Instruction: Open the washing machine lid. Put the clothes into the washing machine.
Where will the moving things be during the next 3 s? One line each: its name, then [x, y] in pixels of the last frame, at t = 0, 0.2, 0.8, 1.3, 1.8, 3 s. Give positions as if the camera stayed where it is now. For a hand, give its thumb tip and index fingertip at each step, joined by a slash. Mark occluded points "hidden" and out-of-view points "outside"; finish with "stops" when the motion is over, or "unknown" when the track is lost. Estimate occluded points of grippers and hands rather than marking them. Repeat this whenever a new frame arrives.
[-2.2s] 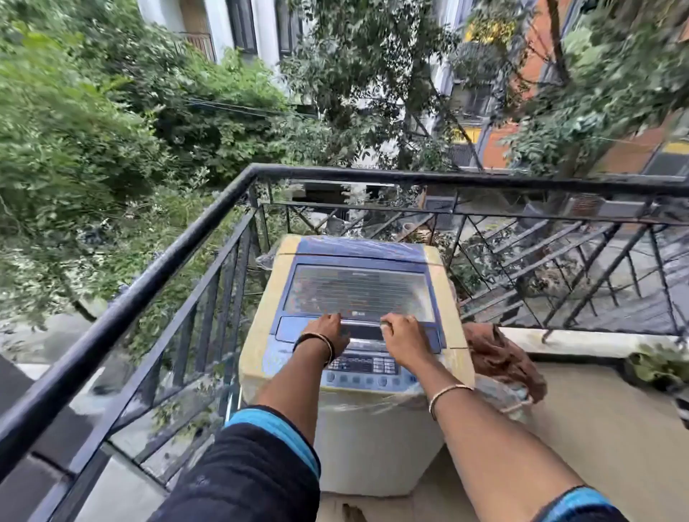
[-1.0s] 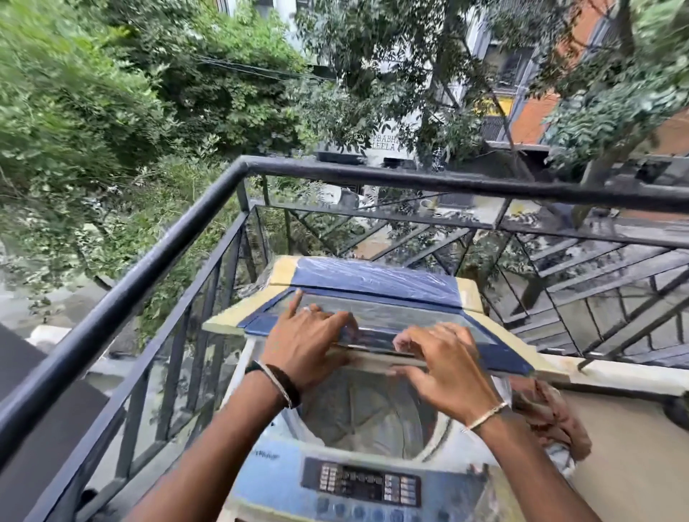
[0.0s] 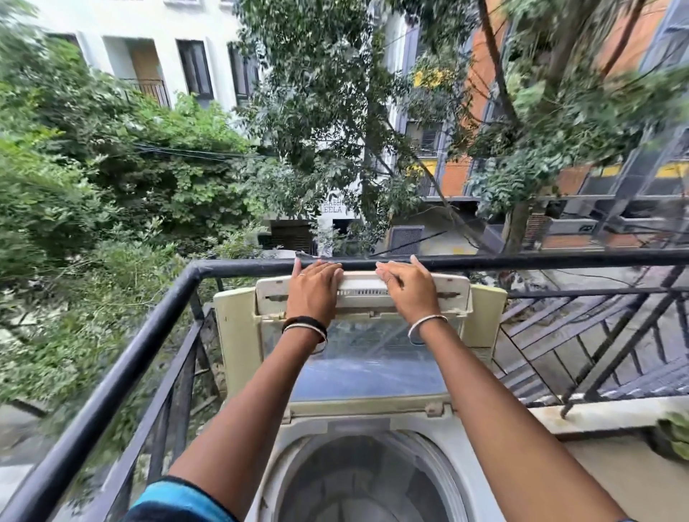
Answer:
washing machine lid: [363, 342] [363, 346] [361, 351] [349, 348] stops
rust-brown and grey cloth: outside outside outside outside outside [535, 491]
left hand: [337, 270]/[338, 269] [345, 276]/[340, 268] [351, 301]/[337, 270] [428, 404]/[426, 375] outside/[612, 505] [533, 460]/[514, 437]
right hand: [379, 272]/[377, 270] [381, 274]/[380, 270] [398, 293]/[405, 280] [477, 384]/[468, 364] outside [567, 487]/[566, 468]

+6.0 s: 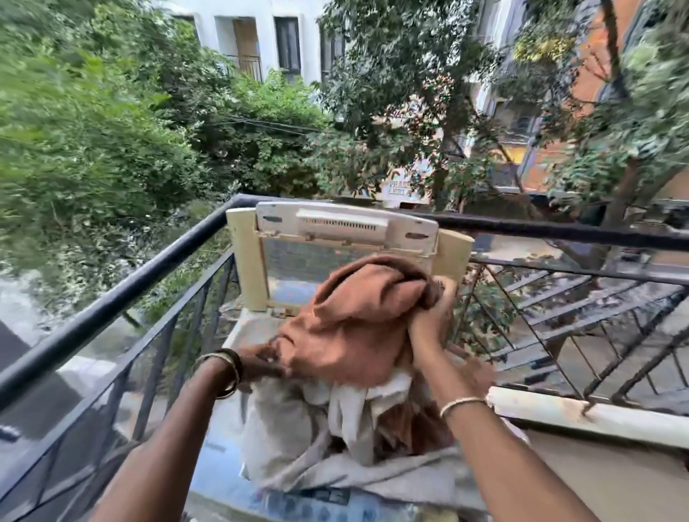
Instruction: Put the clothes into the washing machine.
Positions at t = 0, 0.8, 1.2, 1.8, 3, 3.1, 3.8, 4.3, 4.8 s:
rust-brown and grey cloth: [355, 371] [406, 430] [401, 438] [416, 400] [339, 424] stops
left hand: [289, 378]/[283, 373] [363, 397]/[361, 390] [438, 453]/[413, 387] [436, 434]/[403, 354] [318, 379]/[323, 371] [328, 379]/[333, 372] [514, 440]/[526, 439] [531, 444]/[542, 441] [487, 446]/[486, 447]
right hand: [421, 287]/[430, 283] [467, 377]/[463, 360] [460, 457]/[468, 422] [475, 357]/[470, 354] [360, 407]/[358, 402] [370, 402]/[364, 398] [584, 482]/[572, 469] [608, 489]/[599, 483] [541, 477]/[533, 474]

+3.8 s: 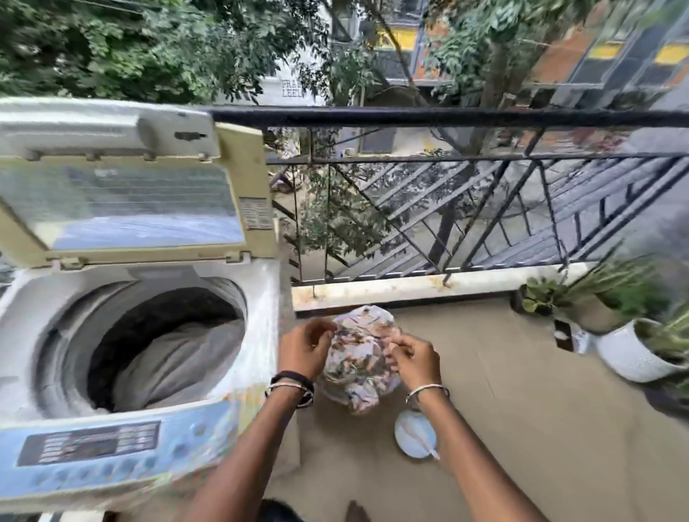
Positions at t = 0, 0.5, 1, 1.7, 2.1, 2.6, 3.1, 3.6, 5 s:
white sheet with brown stripes: [358, 355] [358, 355] [358, 355] [356, 328] [363, 312] [395, 315] [408, 260] [323, 246] [191, 323]
left hand: [327, 337]/[336, 333] [358, 331]/[366, 326] [348, 336]/[349, 337] [361, 346]/[349, 333] [361, 332]/[358, 325] [379, 301]/[381, 301] [396, 212]/[407, 224] [209, 105]/[216, 71] [74, 309]/[66, 314]
right hand: [392, 351]/[381, 345] [423, 347]/[415, 344] [393, 346]/[388, 346] [362, 343]/[368, 341] [367, 319]/[373, 319] [393, 348]/[398, 321] [397, 324]/[406, 276] [355, 255]/[359, 254] [174, 293]/[193, 273]

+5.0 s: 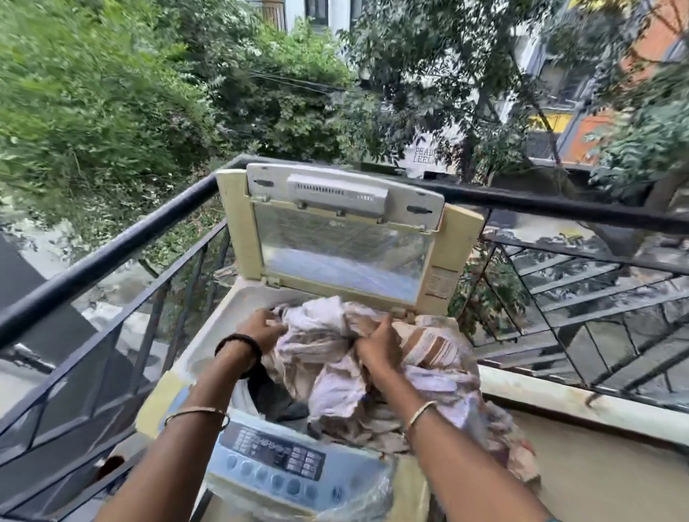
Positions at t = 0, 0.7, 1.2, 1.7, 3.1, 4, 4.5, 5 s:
white sheet with brown stripes: [371, 371] [404, 405] [402, 397] [373, 361] [353, 371] [318, 377] [316, 384] [316, 384]
left hand: [291, 328]/[280, 329] [416, 382]/[404, 343] [414, 395]/[407, 347] [323, 318]/[320, 280] [290, 326]/[292, 301] [303, 354]/[305, 342] [340, 372]/[348, 372] [480, 432]/[488, 431]
right hand: [359, 337]/[374, 323] [469, 448]/[472, 382] [476, 395]/[470, 377] [331, 294]/[339, 270] [290, 307]/[297, 281] [324, 389]/[336, 381] [381, 382]/[376, 376] [530, 451]/[520, 442]

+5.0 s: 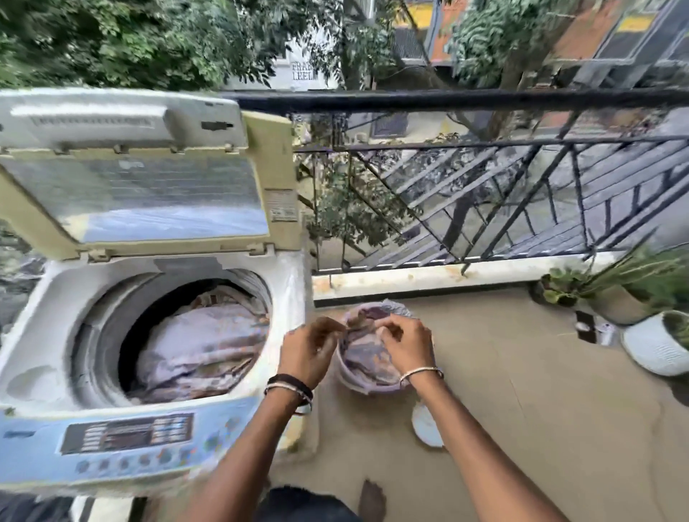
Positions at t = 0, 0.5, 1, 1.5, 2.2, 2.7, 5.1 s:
purple and orange patterned sheet: [368, 353] [368, 353] [368, 353] [394, 344] [397, 332] [392, 321] [232, 224]
left hand: [334, 336]/[341, 332] [403, 327]/[409, 325] [395, 303]/[397, 304] [382, 314]/[384, 315] [400, 329]/[389, 320] [404, 303]/[396, 301] [139, 268]/[109, 287]
right hand: [384, 334]/[375, 330] [450, 337]/[445, 333] [438, 322]/[434, 319] [421, 336]/[428, 334] [407, 331]/[407, 326] [419, 292]/[421, 292] [176, 46]/[192, 52]

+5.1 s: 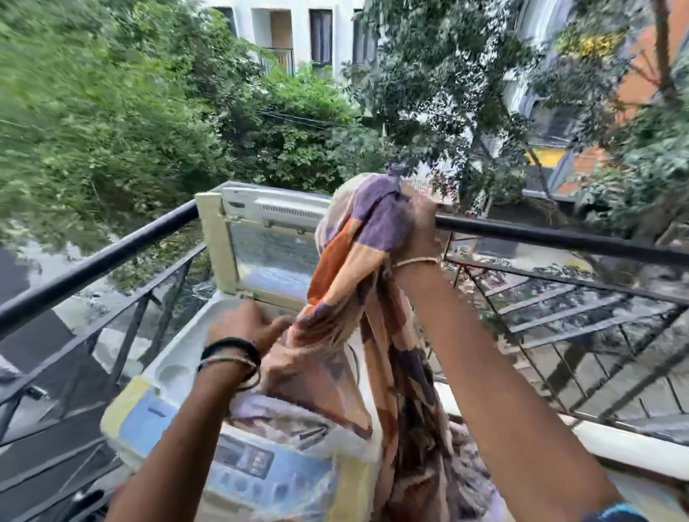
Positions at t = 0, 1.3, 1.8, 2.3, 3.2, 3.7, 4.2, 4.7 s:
purple and orange patterned sheet: [361, 301] [355, 289] [294, 227] [263, 275] [335, 371] [350, 382] [349, 390] [343, 325]
left hand: [298, 314]/[271, 321] [271, 273]/[271, 250] [259, 265]/[252, 241] [241, 316]/[234, 318] [302, 353]/[301, 356] [381, 364]/[367, 331] [386, 379]/[380, 345] [318, 319]/[318, 313]
right hand: [381, 192]/[389, 196] [423, 261]/[407, 241] [298, 68]/[298, 27] [284, 171]/[285, 152] [304, 382]/[304, 382] [423, 405]/[447, 378] [416, 382]/[418, 383] [367, 302]/[375, 301]

